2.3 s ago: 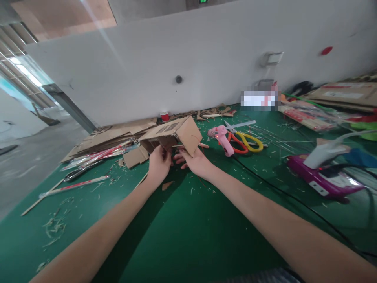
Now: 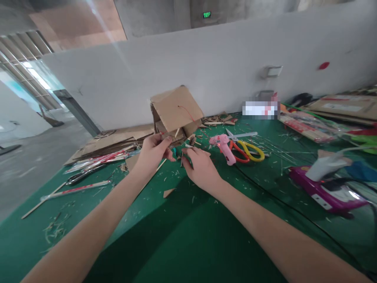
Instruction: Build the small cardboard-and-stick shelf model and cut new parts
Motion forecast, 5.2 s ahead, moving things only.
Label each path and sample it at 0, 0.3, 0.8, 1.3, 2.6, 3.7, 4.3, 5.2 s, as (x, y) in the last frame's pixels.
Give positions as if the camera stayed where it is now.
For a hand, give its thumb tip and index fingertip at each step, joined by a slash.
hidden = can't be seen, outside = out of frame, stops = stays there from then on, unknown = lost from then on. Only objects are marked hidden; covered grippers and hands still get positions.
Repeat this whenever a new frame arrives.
cardboard-and-stick shelf model: (177, 118) (183, 118) (187, 129) (189, 125) (186, 124) (175, 127) (176, 131) (173, 151)
left hand: (174, 138)/(172, 143) (180, 141)/(180, 145) (182, 145)/(181, 153) (185, 145)/(185, 151) (187, 144)/(183, 150) (182, 138)/(177, 147) (181, 138)/(181, 154) (172, 152)/(157, 109)
right hand: (185, 159)/(181, 151) (190, 150)/(183, 147) (187, 151)/(183, 148) (190, 150)/(187, 147) (192, 151)/(183, 147) (198, 146)/(195, 143) (182, 157)/(193, 129) (182, 165)/(185, 133)

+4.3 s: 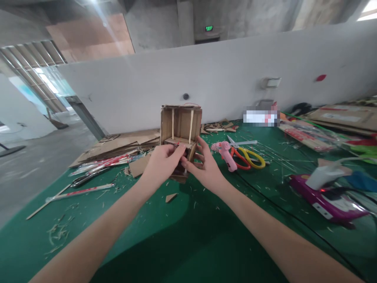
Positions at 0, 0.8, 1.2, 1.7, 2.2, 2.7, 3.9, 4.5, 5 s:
cardboard-and-stick shelf model: (180, 138) (177, 157) (181, 159) (181, 159) (165, 153) (174, 160) (168, 154) (173, 162) (173, 161)
left hand: (185, 145)/(185, 160) (177, 158)/(164, 117) (178, 161)/(168, 118) (176, 146)/(169, 121) (154, 124)/(155, 116) (168, 129)/(168, 118) (160, 124)/(158, 114) (167, 129)/(167, 120) (166, 130)/(167, 118)
right hand: (186, 162)/(197, 136) (186, 170)/(189, 139) (191, 160)/(193, 135) (192, 158)/(194, 132) (183, 174)/(176, 151) (191, 158)/(191, 133) (179, 178)/(180, 143) (184, 164)/(186, 140) (184, 164)/(188, 138)

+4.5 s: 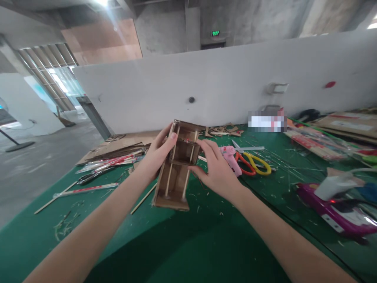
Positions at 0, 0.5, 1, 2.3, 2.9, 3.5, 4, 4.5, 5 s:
cardboard-and-stick shelf model: (178, 164) (179, 164) (178, 162) (186, 164) (180, 159) (180, 160) (186, 158) stops
left hand: (175, 132)/(174, 123) (174, 133)/(174, 121) (172, 134)/(171, 119) (174, 136)/(176, 125) (167, 132)/(166, 121) (167, 134)/(165, 123) (175, 143)/(169, 122) stops
right hand: (190, 168)/(193, 143) (190, 167)/(195, 142) (188, 176)/(190, 152) (199, 160)/(198, 140) (198, 171)/(196, 162) (211, 145)/(209, 145) (187, 140)/(193, 137) (174, 132)/(187, 132) (175, 132)/(189, 135)

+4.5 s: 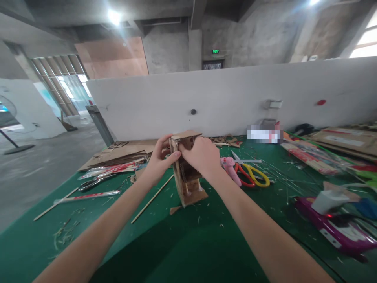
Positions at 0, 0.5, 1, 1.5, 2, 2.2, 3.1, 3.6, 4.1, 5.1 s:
cardboard-and-stick shelf model: (188, 168) (188, 169) (186, 167) (179, 163) (182, 163) (180, 162) (183, 160) stops
pink hot glue gun: (229, 167) (229, 167) (229, 167) (229, 167) (229, 167) (229, 167) (230, 163) (214, 180) (206, 180) (202, 182)
left hand: (178, 153)/(173, 136) (179, 154)/(174, 136) (174, 149)/(169, 135) (166, 145)/(161, 137) (170, 146)/(163, 136) (169, 146)/(162, 135) (176, 154)/(169, 134) (180, 157)/(171, 135) (181, 159)/(171, 136) (182, 161)/(173, 137)
right hand: (178, 143)/(189, 144) (178, 144)/(191, 147) (193, 143)/(197, 140) (185, 198)/(190, 194) (187, 198)/(186, 190) (195, 201)/(197, 192) (228, 170)/(228, 172) (205, 181)/(209, 190) (200, 183)/(203, 195) (197, 186)/(198, 192)

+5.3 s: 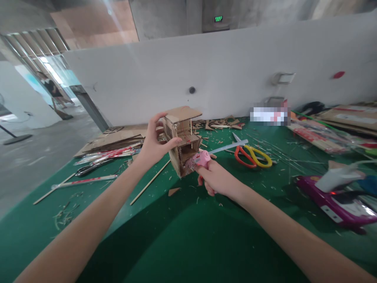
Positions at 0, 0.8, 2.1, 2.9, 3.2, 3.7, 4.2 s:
right hand: (196, 168)/(197, 174) (196, 168)/(198, 175) (197, 168)/(199, 177) (197, 169)/(199, 177) (197, 169)/(200, 177) (199, 171)/(201, 179) (198, 171)/(204, 181)

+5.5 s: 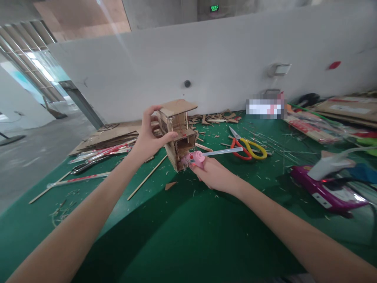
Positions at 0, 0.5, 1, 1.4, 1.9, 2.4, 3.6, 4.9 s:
right hand: (192, 166)/(196, 172) (192, 165)/(194, 168) (192, 166)/(193, 167) (191, 166)/(192, 168) (193, 165)/(195, 168) (191, 160)/(195, 165) stops

